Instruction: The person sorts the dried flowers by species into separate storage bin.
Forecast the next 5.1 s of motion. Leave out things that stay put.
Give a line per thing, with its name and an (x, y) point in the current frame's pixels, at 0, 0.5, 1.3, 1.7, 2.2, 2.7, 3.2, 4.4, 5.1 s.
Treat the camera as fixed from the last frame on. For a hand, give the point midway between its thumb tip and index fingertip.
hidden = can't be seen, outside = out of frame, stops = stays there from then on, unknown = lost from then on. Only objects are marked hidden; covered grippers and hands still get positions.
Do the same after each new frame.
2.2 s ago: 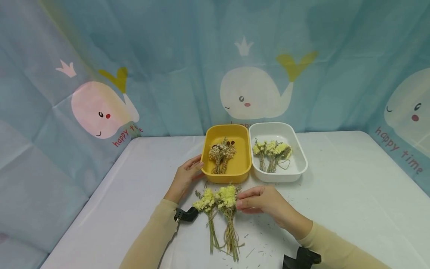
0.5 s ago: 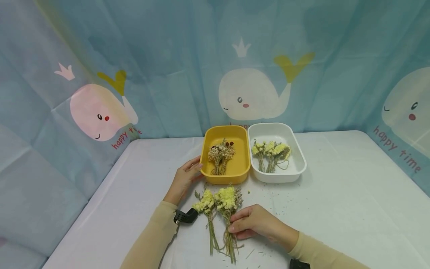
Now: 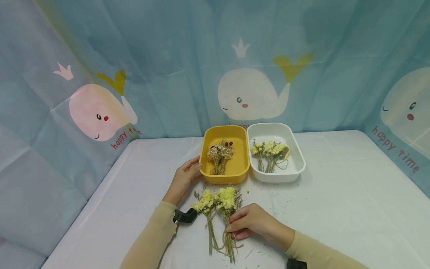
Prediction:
yellow dried flower bunch: (226, 212) (226, 212) (235, 201) (251, 187) (264, 164) (274, 145) (272, 142) (268, 152) (271, 151)
right hand: (223, 229) (223, 230) (232, 217) (246, 200) (260, 174) (268, 154) (267, 149) (266, 157) (250, 187)

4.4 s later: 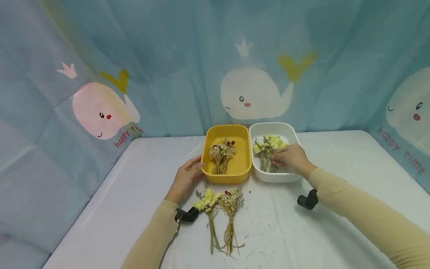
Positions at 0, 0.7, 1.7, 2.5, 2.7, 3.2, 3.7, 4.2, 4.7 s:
beige and red dried flower bunch: (231, 212) (231, 212) (231, 212) (228, 212) (227, 210) (227, 210) (230, 209) (236, 213) (240, 199)
right hand: (268, 157) (252, 187) (229, 224) (224, 219) (223, 218) (224, 215) (227, 214) (235, 217) (239, 203)

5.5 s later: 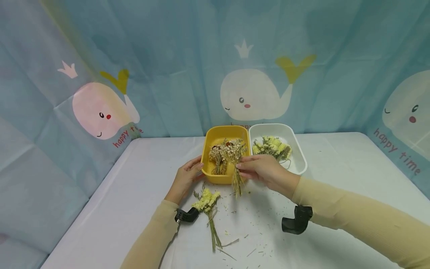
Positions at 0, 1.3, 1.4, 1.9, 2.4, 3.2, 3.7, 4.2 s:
beige and red dried flower bunch: (236, 162) (229, 150) (227, 151) (228, 152) (229, 156) stops
right hand: (234, 165) (228, 150) (227, 152) (227, 154) (227, 158) (216, 198) (214, 217) (209, 228)

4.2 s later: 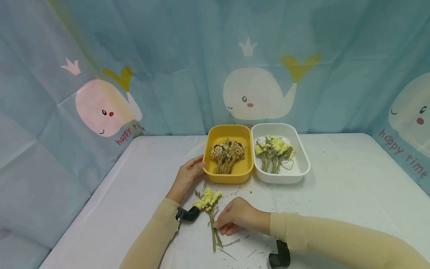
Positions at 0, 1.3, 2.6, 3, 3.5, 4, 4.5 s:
yellow dried flower bunch: (210, 212) (211, 212) (247, 222) (260, 210) (267, 180) (269, 155) (270, 141)
right hand: (210, 228) (208, 231) (247, 240) (261, 227) (266, 196) (266, 166) (267, 149)

